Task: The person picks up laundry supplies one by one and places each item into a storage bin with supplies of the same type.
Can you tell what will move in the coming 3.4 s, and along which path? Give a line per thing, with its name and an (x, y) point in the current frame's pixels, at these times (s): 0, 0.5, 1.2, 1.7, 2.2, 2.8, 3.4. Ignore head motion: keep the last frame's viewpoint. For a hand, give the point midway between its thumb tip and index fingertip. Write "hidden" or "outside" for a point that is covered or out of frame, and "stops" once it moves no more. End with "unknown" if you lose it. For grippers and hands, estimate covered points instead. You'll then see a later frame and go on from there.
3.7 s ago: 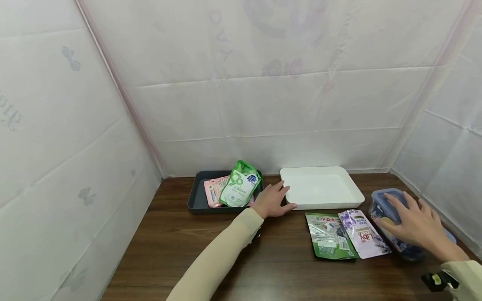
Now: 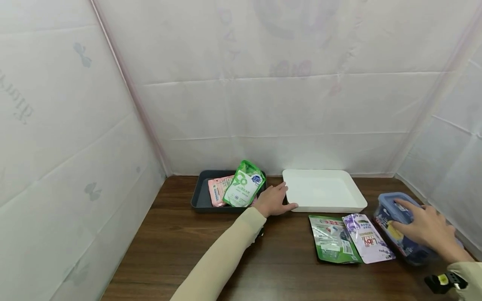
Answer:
blue lidded laundry pod box: (415, 228) (417, 227) (418, 221) (414, 214) (405, 204) (386, 193) hidden
right hand: (391, 211) (395, 209) (398, 204) (396, 196) (386, 188) (368, 178) unknown

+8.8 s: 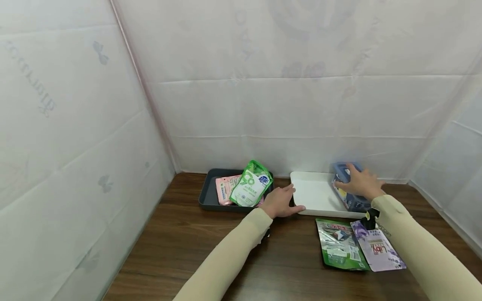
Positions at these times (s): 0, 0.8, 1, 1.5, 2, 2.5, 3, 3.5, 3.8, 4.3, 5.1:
right hand: (337, 174) (342, 181) (342, 183) (346, 188) (350, 197) (351, 203) (354, 209) (356, 215) (361, 223) (360, 228) (357, 232)

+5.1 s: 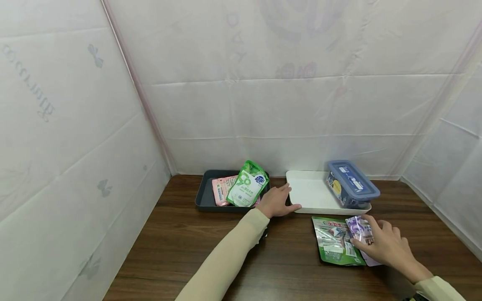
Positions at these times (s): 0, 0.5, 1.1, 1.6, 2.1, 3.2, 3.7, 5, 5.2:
purple Liby detergent pouch: (369, 240) (369, 240) (368, 240) (368, 240) (368, 240) (372, 238) (371, 237) (348, 219) (343, 215)
right hand: (352, 229) (351, 230) (352, 230) (352, 230) (352, 229) (357, 227) (357, 227) (333, 211) (329, 208)

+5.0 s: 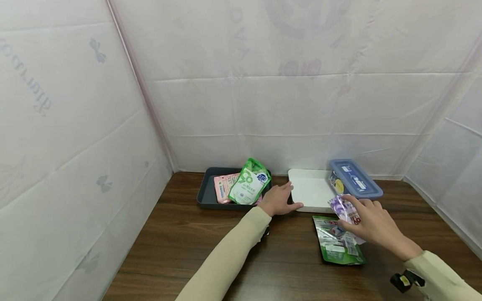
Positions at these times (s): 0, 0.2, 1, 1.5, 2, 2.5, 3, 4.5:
purple Liby detergent pouch: (350, 218) (345, 215) (330, 204) (324, 198) (322, 194) (316, 191) (314, 188) (308, 187)
right hand: (335, 211) (331, 207) (316, 196) (311, 191) (309, 187) (304, 184) (303, 182) (297, 181)

